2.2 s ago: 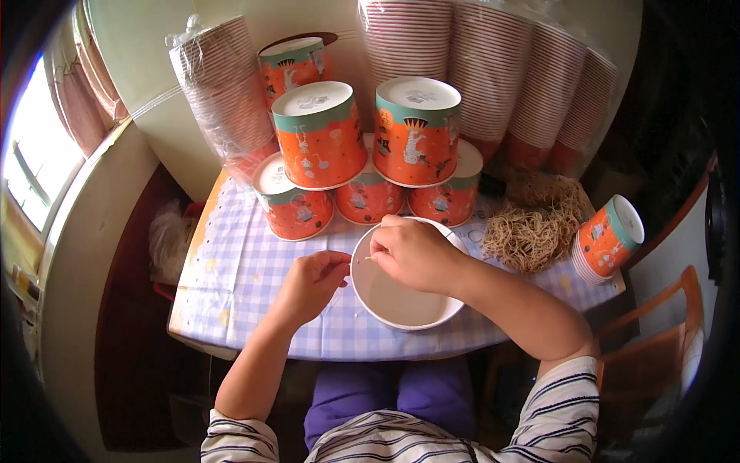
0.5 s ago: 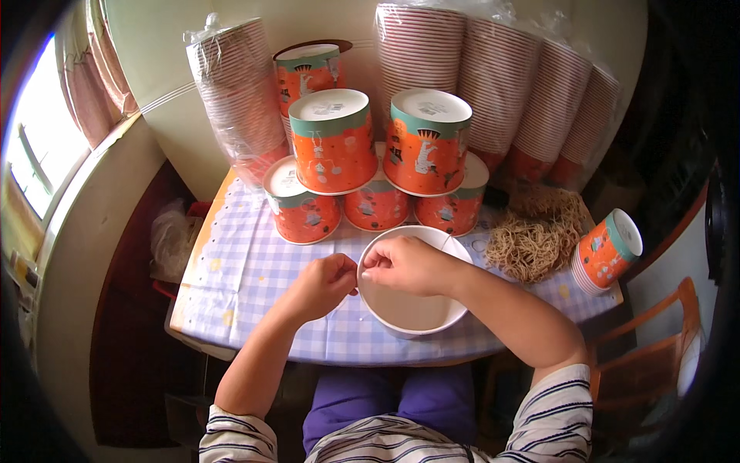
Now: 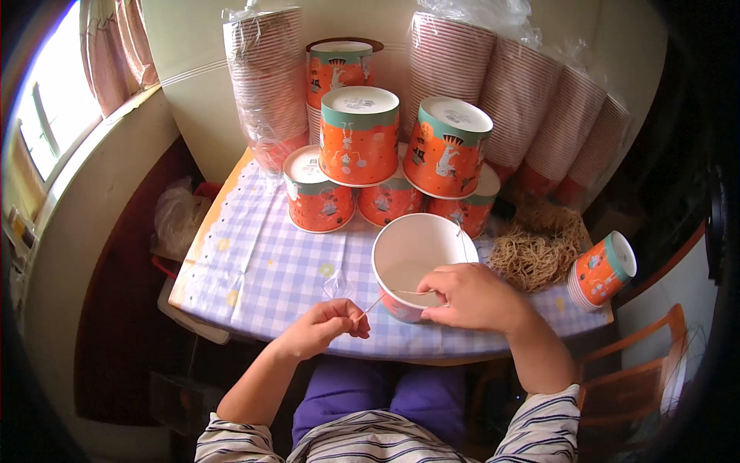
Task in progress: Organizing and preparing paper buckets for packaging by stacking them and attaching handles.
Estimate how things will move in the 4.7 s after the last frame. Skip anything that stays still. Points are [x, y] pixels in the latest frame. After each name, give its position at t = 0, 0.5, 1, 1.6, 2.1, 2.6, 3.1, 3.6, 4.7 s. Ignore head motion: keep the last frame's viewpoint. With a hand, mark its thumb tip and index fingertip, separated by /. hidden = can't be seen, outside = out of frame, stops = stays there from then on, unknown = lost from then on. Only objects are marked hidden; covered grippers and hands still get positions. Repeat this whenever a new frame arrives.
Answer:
orange paper bucket: [423, 265] [424, 267] [423, 270] [420, 268] [438, 257] [438, 256] [435, 262] stops
piece of twine: [407, 293] [393, 290] [373, 292] [378, 279] [403, 302] [427, 296] [429, 290] [444, 272] [419, 265]
left hand: [354, 321]/[360, 325] [351, 314]/[356, 318] [362, 292]/[371, 288] [359, 297]/[364, 294] [389, 323]/[391, 297] [401, 322]/[404, 314] [400, 318]/[404, 310] [397, 314]/[400, 308] [404, 299]/[409, 294]
right hand: [428, 314]/[428, 295] [411, 286]/[402, 277] [367, 293]/[355, 284] [406, 304]/[409, 295] [464, 300]/[457, 290] [433, 283]/[420, 284] [421, 284]/[416, 286] [449, 279]/[445, 263] [415, 300]/[404, 290]

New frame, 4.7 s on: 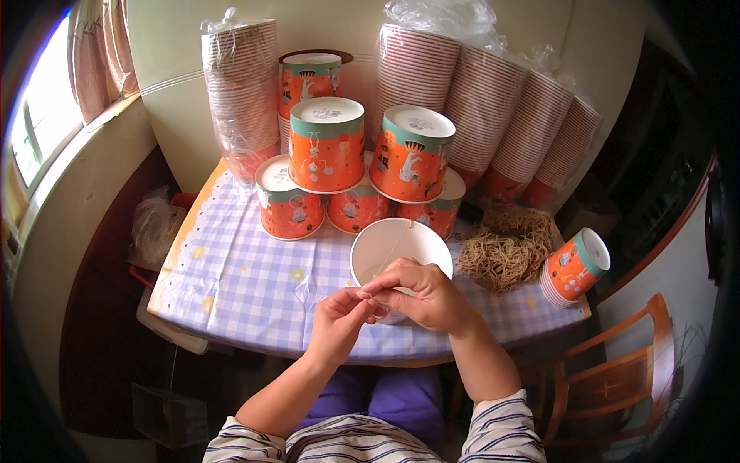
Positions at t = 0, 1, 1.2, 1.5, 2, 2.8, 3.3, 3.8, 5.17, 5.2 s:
piece of twine: [383, 266] [384, 284] [382, 276] stops
left hand: [371, 300]/[376, 296] [374, 311]/[383, 307] [374, 315]/[382, 308] [375, 324]/[375, 315] [374, 324]/[370, 317] [376, 322]/[373, 315] [379, 319]/[377, 311] [385, 324]/[383, 317] [373, 319]/[375, 311] [372, 319]/[375, 312]
right hand: [380, 299]/[368, 290] [394, 312]/[383, 297] [399, 313]/[400, 305] [400, 323]/[405, 321] [390, 320]/[394, 314] stops

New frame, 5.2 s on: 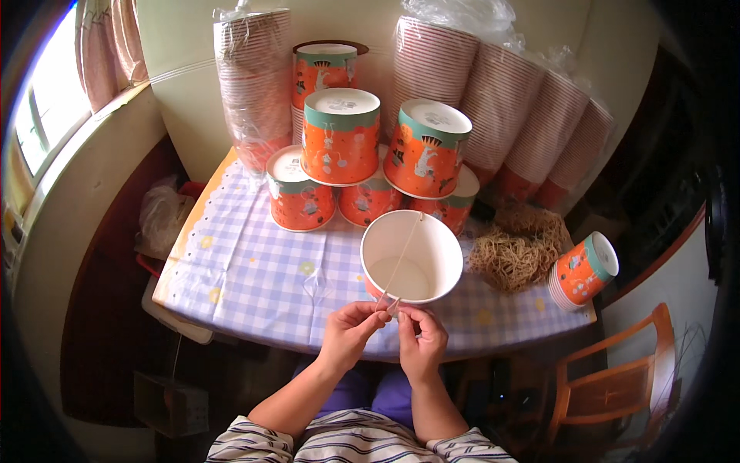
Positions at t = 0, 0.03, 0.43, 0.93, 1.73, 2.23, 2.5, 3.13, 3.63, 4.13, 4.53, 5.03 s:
right hand: [401, 313]/[401, 307] [401, 313]/[402, 307] [395, 316]/[392, 311] [397, 320]/[399, 311] [391, 318]/[395, 312] [390, 312]/[388, 309] [390, 311]/[386, 308] [391, 308]/[390, 304] [393, 312]/[389, 309] stops

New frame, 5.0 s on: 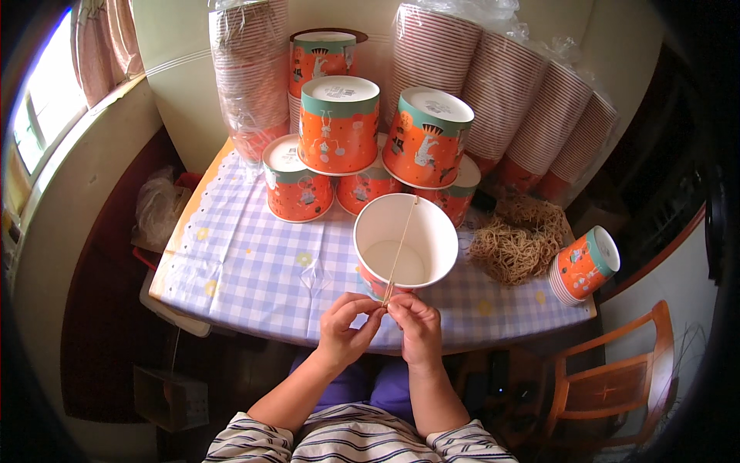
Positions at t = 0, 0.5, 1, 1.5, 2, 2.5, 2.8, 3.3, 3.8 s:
piece of twine: [397, 255] [395, 253] [390, 256] [388, 256] [386, 258] [381, 251] stops
left hand: [380, 311]/[378, 304] [374, 308]/[375, 308] [367, 298]/[370, 301] [366, 300]/[369, 301] [370, 308]/[373, 304] [354, 295]/[357, 285] [364, 291]/[367, 285] stops
right hand: [394, 303]/[387, 305] [392, 301]/[383, 298] [396, 299]/[392, 298] [402, 298]/[397, 295] [391, 304]/[387, 300] [383, 296]/[381, 299] stops

